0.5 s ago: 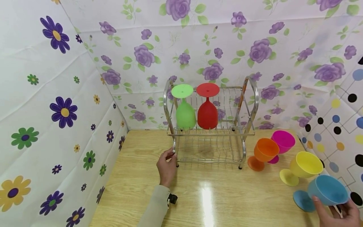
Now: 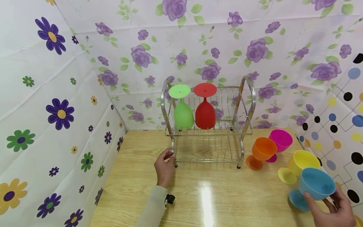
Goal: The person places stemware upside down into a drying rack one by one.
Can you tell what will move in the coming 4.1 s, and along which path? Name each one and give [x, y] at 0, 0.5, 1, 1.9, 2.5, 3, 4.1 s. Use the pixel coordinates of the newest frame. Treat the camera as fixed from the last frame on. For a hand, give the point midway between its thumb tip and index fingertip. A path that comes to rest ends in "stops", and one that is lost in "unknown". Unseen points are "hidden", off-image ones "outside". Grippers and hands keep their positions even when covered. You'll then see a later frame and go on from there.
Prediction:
blue plastic goblet: [313, 187] [296, 180] [268, 174] [236, 174] [222, 177] [221, 180] [219, 166]
left hand: [172, 150] [172, 153] [181, 161] [197, 169] [209, 172] [212, 175] [202, 164]
right hand: [315, 185] [294, 177] [265, 173] [230, 175] [216, 179] [213, 182] [229, 173]

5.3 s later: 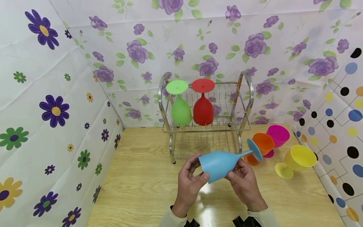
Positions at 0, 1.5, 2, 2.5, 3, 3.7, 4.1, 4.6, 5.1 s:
blue plastic goblet: [224, 164] [236, 148] [241, 133] [242, 113] [236, 102] [229, 104] stops
left hand: [202, 161] [189, 156] [180, 150] [172, 147] stops
right hand: [224, 161] [236, 148] [242, 134] [242, 112] [235, 100] [227, 102] stops

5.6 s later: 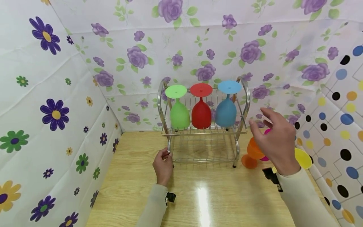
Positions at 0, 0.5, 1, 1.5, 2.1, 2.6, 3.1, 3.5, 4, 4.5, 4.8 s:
yellow plastic goblet: [302, 160] [302, 160] [302, 160] [302, 160] [292, 166] [293, 165] [294, 163] [289, 164] [275, 170] [249, 171] [239, 172]
left hand: [169, 150] [168, 150] [168, 150] [169, 150] [168, 151] [169, 151] [169, 150] [167, 152] [167, 157] [173, 159] [176, 162]
right hand: [252, 115] [283, 140] [305, 164] [302, 165] [294, 163] [294, 163] [294, 161] [286, 160] [266, 164] [247, 167] [238, 169]

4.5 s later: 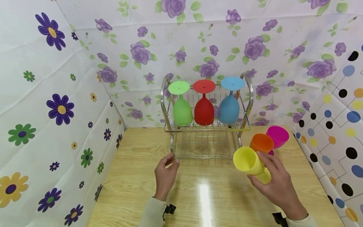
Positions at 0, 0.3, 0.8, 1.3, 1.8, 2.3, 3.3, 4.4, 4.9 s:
yellow plastic goblet: [251, 164] [242, 165] [232, 166] [223, 169] [220, 169] [219, 169] [214, 162] [217, 166] [217, 161]
left hand: [175, 155] [178, 158] [187, 159] [200, 163] [205, 164] [204, 164] [195, 164] [196, 165] [183, 156]
right hand: [249, 164] [240, 165] [227, 167] [218, 170] [213, 174] [212, 173] [223, 163] [218, 165] [218, 160]

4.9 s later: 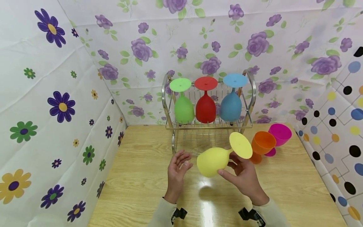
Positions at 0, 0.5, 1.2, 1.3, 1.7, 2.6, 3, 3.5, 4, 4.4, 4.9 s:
yellow plastic goblet: [219, 159] [209, 157] [199, 153] [198, 152] [194, 149] [189, 139] stops
left hand: [184, 154] [174, 149] [173, 144] stops
right hand: [220, 158] [209, 156] [198, 153] [196, 152] [193, 149] [188, 139] [186, 141] [187, 140] [195, 140] [213, 141] [254, 143]

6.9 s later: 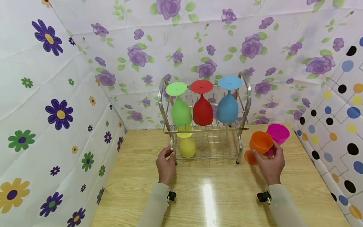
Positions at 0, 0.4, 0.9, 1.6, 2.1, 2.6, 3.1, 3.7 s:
orange plastic goblet: [260, 146] [261, 146] [263, 146] [256, 150] [245, 154] [236, 160] [228, 168] [224, 176]
left hand: [171, 147] [171, 147] [170, 148] [172, 152] [178, 155] [185, 157] [197, 161] [212, 172]
right hand: [258, 144] [260, 144] [261, 145] [256, 150] [244, 154] [234, 161] [225, 168] [216, 177]

